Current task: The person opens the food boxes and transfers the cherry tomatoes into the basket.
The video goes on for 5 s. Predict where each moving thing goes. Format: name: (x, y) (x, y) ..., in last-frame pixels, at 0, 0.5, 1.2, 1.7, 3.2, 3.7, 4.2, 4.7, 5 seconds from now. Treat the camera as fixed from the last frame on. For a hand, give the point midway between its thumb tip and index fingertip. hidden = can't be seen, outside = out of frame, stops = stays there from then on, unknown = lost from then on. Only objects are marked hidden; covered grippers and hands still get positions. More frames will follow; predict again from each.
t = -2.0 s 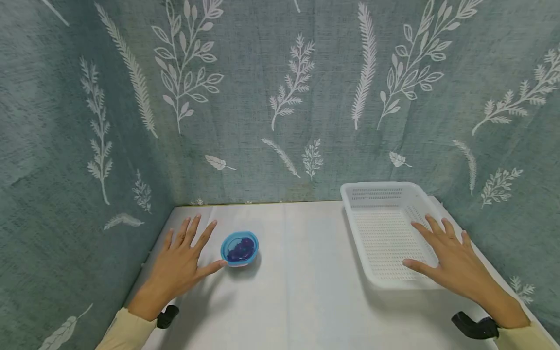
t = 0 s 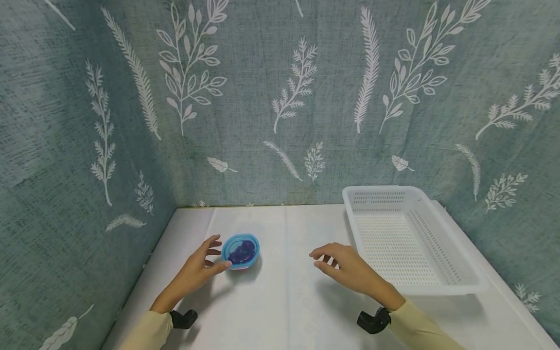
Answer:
left hand: (220, 247) (223, 248) (230, 250) stops
right hand: (304, 259) (279, 263) (255, 257) (247, 260) (241, 260) (243, 258) (237, 254) (243, 263) (248, 258)

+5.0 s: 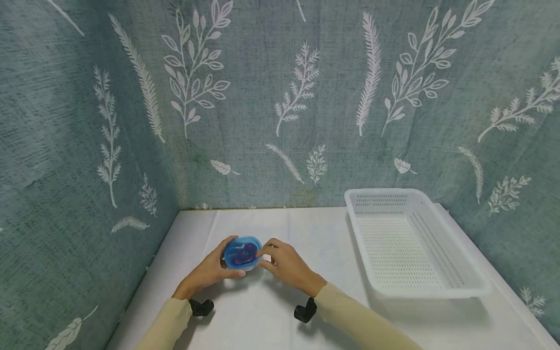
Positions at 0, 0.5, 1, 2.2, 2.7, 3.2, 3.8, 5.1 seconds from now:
blue plastic lid: (242, 252) (242, 252) (243, 252) (244, 249) (262, 241) (281, 235) (295, 234) (304, 238)
right hand: (250, 260) (250, 264) (248, 266) (249, 262) (266, 256) (284, 249) (298, 246) (306, 248)

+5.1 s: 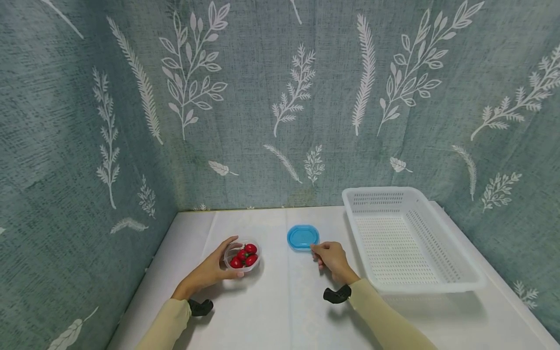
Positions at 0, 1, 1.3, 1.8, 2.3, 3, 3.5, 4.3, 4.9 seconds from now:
red cherry tomato: (250, 260) (250, 260) (250, 260) (250, 260) (249, 260) (248, 260) (247, 260) (261, 250) (286, 234)
right hand: (304, 247) (273, 241) (259, 246) (246, 258) (240, 260) (237, 262) (237, 262) (250, 251) (276, 235)

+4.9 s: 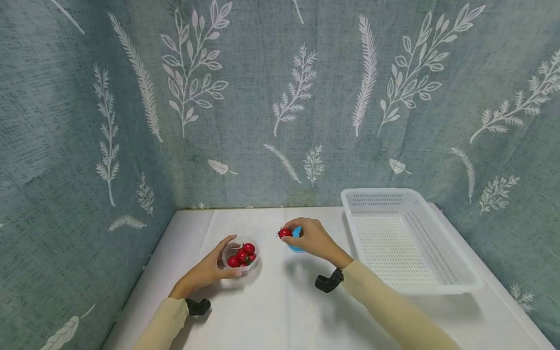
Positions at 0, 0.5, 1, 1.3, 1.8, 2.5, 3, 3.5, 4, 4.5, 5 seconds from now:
red cherry tomato: (285, 233) (314, 223) (339, 217) (353, 216) (374, 219) (388, 220) (388, 222) (383, 236) stops
right hand: (275, 235) (303, 225) (329, 220) (343, 217) (364, 219) (377, 219) (379, 218) (370, 215) (341, 213) (312, 218) (290, 229)

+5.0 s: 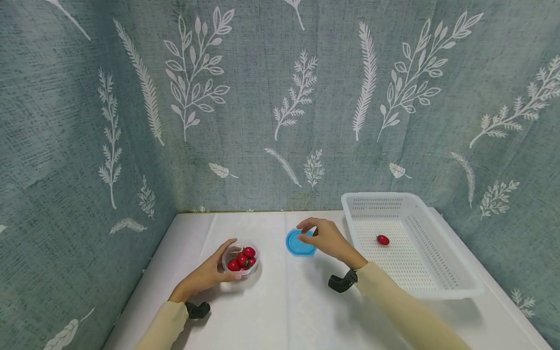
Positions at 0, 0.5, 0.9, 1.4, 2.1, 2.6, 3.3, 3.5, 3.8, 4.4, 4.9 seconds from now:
red cherry tomato: (248, 252) (248, 252) (248, 252) (249, 252) (248, 254) hidden hidden hidden hidden (252, 253) (260, 244)
right hand: (290, 232) (265, 247) (246, 256) (236, 255) (240, 256) (243, 262) (243, 263) (244, 264) (245, 264) (244, 256) (250, 247)

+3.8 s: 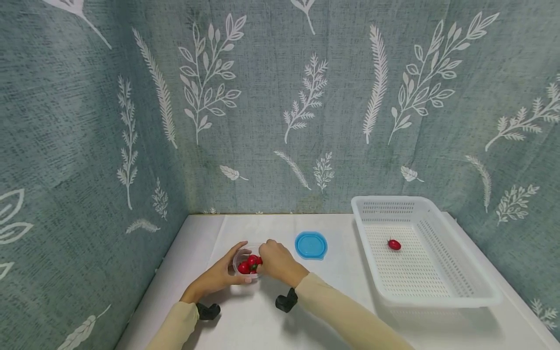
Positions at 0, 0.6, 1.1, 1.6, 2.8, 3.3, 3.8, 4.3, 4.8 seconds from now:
red cherry tomato: hidden (261, 255) (269, 246) (280, 238) (325, 223) (346, 222) (369, 225) (383, 230) (387, 232)
right hand: (254, 266) (254, 257) (259, 249) (271, 239) (314, 222) (338, 222) (360, 224) (374, 229) (378, 231)

